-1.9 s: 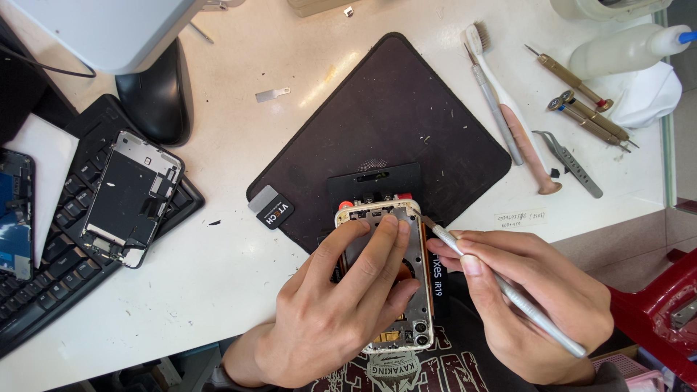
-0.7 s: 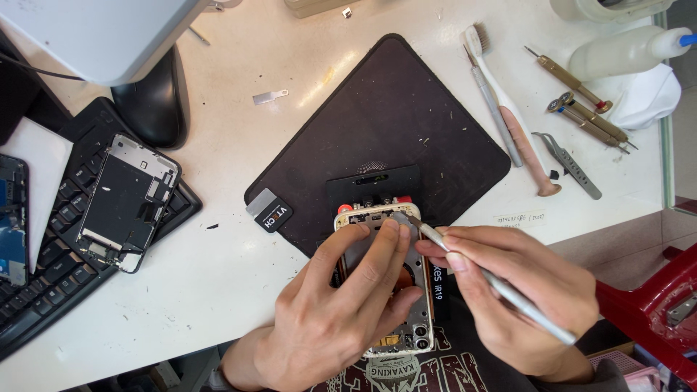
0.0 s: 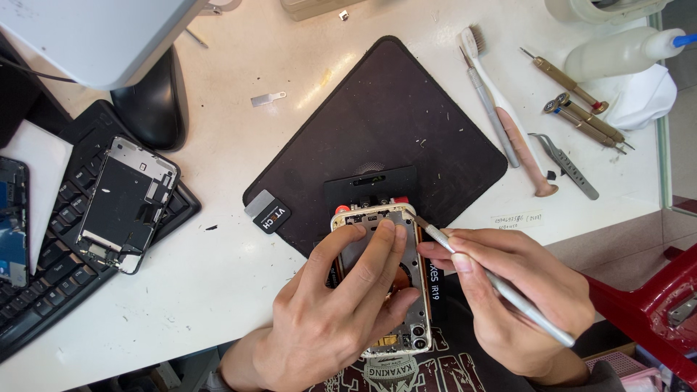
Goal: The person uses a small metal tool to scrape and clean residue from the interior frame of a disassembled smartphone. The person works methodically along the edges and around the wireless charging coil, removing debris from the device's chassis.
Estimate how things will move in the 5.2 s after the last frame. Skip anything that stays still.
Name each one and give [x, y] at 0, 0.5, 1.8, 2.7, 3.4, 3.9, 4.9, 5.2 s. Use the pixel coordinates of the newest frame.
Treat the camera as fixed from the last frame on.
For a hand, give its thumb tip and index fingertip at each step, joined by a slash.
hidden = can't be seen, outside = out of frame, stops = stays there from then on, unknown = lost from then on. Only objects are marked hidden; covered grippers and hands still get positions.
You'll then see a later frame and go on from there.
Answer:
silver metal craft knife: [494, 281] [489, 290] [491, 292] [497, 293] [503, 288] [507, 292] [504, 296] [508, 298]
left hand: [408, 292]/[400, 236] [409, 287]/[402, 235] [411, 293]/[403, 238] [409, 295]/[400, 244] [410, 299]/[400, 248] [410, 298]/[401, 248] [415, 306]/[403, 254] [412, 306]/[400, 253]

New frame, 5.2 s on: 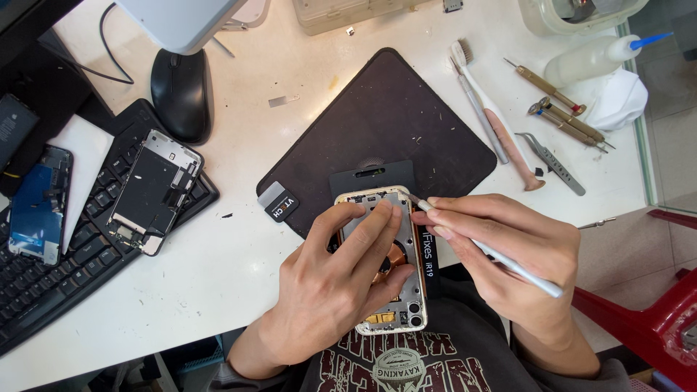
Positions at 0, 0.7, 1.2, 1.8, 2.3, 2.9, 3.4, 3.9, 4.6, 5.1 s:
silver metal craft knife: [485, 247] [483, 247] [482, 243] [471, 260] [480, 250] [495, 223] [493, 230] [491, 228] [501, 197] [492, 212]
right hand: [446, 220]/[438, 202] [443, 217]/[437, 205] [442, 212]/[432, 198] [435, 226]/[427, 206] [445, 218]/[438, 203] [447, 205]/[437, 193] [450, 205]/[439, 195] [444, 208]/[434, 194] [454, 193]/[440, 182] [444, 203]/[433, 191]

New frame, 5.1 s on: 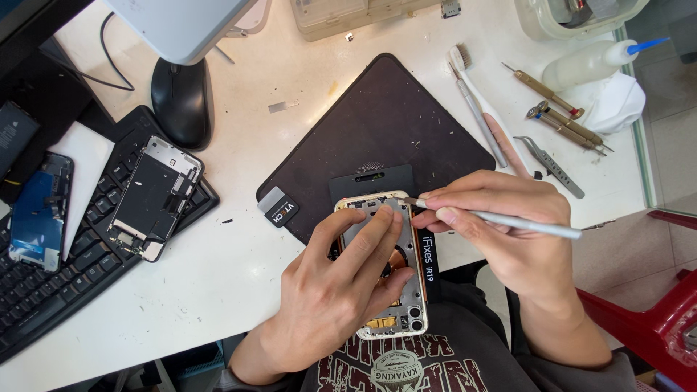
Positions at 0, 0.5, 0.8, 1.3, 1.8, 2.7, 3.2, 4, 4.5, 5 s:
silver metal craft knife: [492, 218] [502, 228] [508, 235] [507, 238] [494, 242] [484, 228] [487, 228] [489, 222] stops
left hand: [401, 274]/[394, 222] [395, 237]/[378, 187] [401, 200]/[391, 194] [397, 210]/[388, 206] [377, 258]/[371, 213] [388, 260]/[382, 226] [385, 259]/[381, 226] stops
right hand: [445, 209]/[434, 197] [469, 212]/[458, 197] [477, 221]/[466, 206] [478, 220]/[466, 209] [452, 221]/[451, 204] [439, 218]/[436, 200] [446, 216]/[440, 199] [446, 213]/[440, 197] stops

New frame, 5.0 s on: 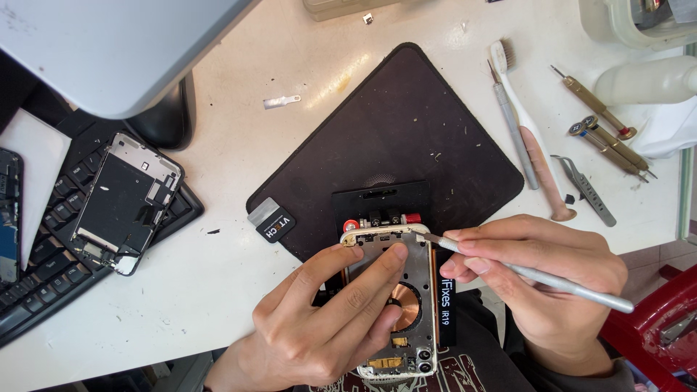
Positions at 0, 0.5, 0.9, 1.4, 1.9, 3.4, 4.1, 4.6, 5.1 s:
right hand: [475, 247]/[468, 227] [475, 251]/[468, 232] [468, 241]/[458, 228] [464, 250]/[457, 233] [466, 241]/[455, 227] [467, 251]/[461, 241] [467, 251]/[464, 237] [463, 248]/[457, 231] [463, 253]/[457, 235]

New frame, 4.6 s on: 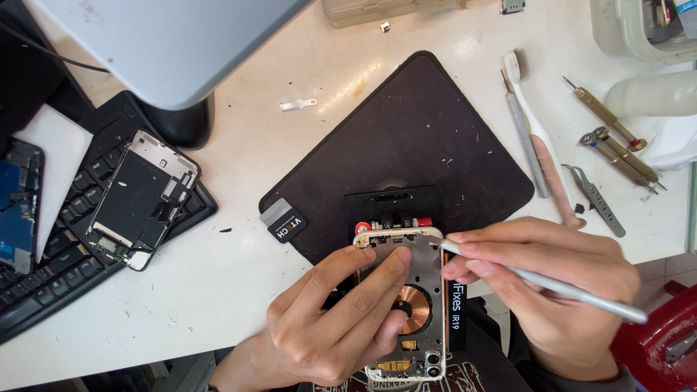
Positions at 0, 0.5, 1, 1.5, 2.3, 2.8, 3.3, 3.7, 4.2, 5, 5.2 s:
silver metal craft knife: [536, 279] [535, 283] [527, 275] [534, 287] [534, 296] [534, 289] [533, 293] [532, 278] [531, 270] [524, 284] [512, 282]
left hand: [402, 299]/[403, 267] [405, 300]/[404, 267] [406, 305]/[402, 269] [408, 306]/[402, 270] [407, 308]/[402, 271] [406, 306]/[400, 271] [406, 305]/[400, 269] [409, 308]/[400, 272] [408, 304]/[399, 270] [411, 311]/[401, 272] [411, 309]/[399, 273]
right hand: [477, 249]/[471, 232] [476, 254]/[471, 236] [465, 250]/[455, 232] [476, 258]/[470, 238] [471, 266]/[467, 246] [468, 253]/[464, 233] [467, 261]/[463, 239] [466, 249]/[460, 229] [472, 246]/[462, 229] [461, 253]/[455, 231] [448, 256]/[443, 234]

